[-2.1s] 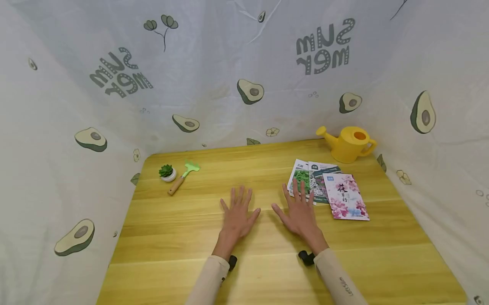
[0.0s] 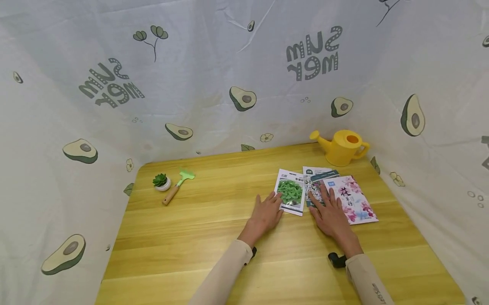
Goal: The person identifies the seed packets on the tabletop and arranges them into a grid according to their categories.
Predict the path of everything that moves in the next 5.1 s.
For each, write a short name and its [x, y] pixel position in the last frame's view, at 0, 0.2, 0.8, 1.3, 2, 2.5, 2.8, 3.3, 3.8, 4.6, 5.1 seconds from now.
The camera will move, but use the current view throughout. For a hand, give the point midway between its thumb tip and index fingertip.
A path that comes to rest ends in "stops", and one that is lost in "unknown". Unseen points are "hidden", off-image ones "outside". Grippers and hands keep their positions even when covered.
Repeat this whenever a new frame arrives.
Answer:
green herb seed packet: [290, 192] [288, 193] [281, 195] [274, 198] [265, 202] [259, 204] [257, 206] [253, 209] [252, 210] [248, 213] [247, 215]
white flower seed packet: [315, 184] [315, 184] [315, 184] [311, 187] [305, 189] [303, 189] [303, 189] [301, 191] [296, 196] [288, 203] [285, 205]
left hand: [292, 208] [290, 208] [282, 210] [276, 213] [266, 218] [262, 222] [259, 224] [255, 228] [254, 231] [251, 235] [250, 237]
right hand: [321, 201] [322, 201] [326, 199] [320, 200] [315, 201] [314, 199] [314, 200] [311, 202] [306, 207] [298, 215] [296, 218]

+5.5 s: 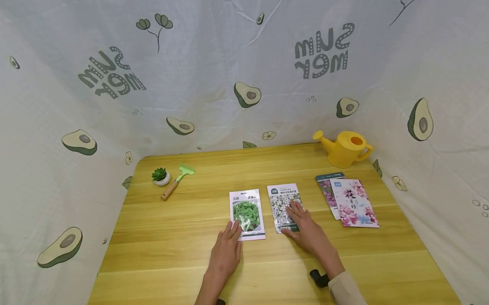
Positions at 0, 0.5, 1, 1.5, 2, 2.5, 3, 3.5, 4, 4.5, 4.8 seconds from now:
white flower seed packet: [286, 208] [284, 211] [282, 214] stops
left hand: [248, 237] [248, 238] [248, 240] [247, 243] [247, 245] [248, 245] [248, 246] [250, 246] [285, 240] [332, 232] [344, 230]

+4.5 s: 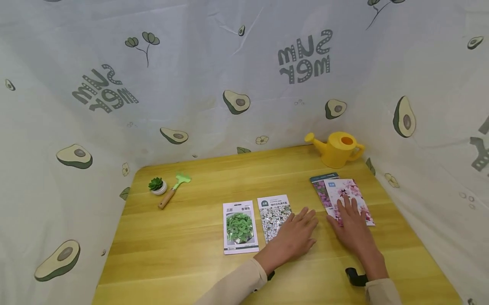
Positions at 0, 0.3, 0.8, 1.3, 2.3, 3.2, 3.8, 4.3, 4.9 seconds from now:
purple flower seed packet: [322, 193] [322, 193] [322, 193] [321, 193] [320, 196] [323, 195] [324, 194] [322, 192] [310, 186]
pink blossom seed packet: [348, 202] [348, 202] [348, 201] [347, 202] [354, 204] [359, 205] stops
left hand: [327, 232] [339, 230] [341, 231] [343, 230] [331, 230] [330, 227] [333, 219] [338, 214] [327, 207]
right hand: [344, 210] [351, 214] [351, 217] [350, 215] [358, 217] [362, 218] stops

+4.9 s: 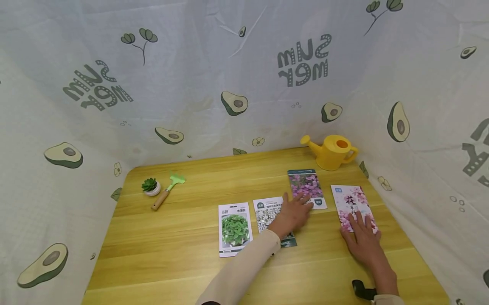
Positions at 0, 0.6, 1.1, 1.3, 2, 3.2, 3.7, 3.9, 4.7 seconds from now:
purple flower seed packet: [306, 189] [298, 183] [292, 180] [290, 178] [276, 171] [251, 172] [243, 173] [240, 174] [234, 178]
left hand: [322, 210] [312, 204] [306, 198] [305, 197] [288, 191] [261, 192] [253, 191] [250, 192] [244, 195]

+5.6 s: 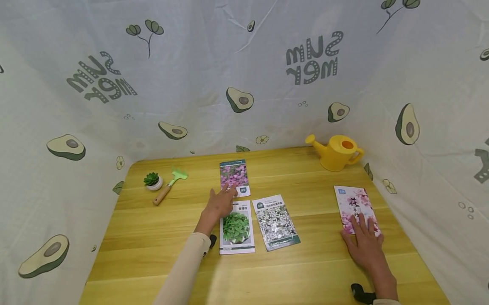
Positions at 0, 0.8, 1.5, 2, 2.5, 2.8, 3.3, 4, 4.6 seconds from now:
left hand: [243, 199] [247, 198] [248, 194] [275, 209] [288, 222] stops
right hand: [358, 224] [360, 223] [360, 215] stops

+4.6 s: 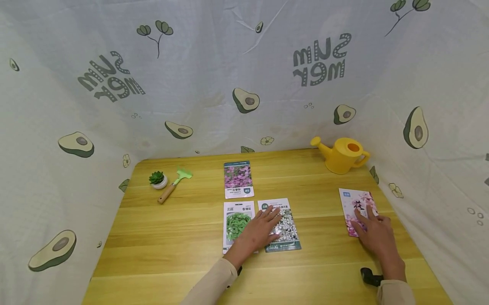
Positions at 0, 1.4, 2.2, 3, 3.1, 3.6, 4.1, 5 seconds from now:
pink blossom seed packet: [361, 213] [355, 209] [347, 205] [340, 200] [339, 200] [335, 197] [330, 193] [319, 189]
right hand: [366, 217] [359, 214] [353, 210] [346, 205] [345, 204] [341, 201] [334, 198] [323, 194]

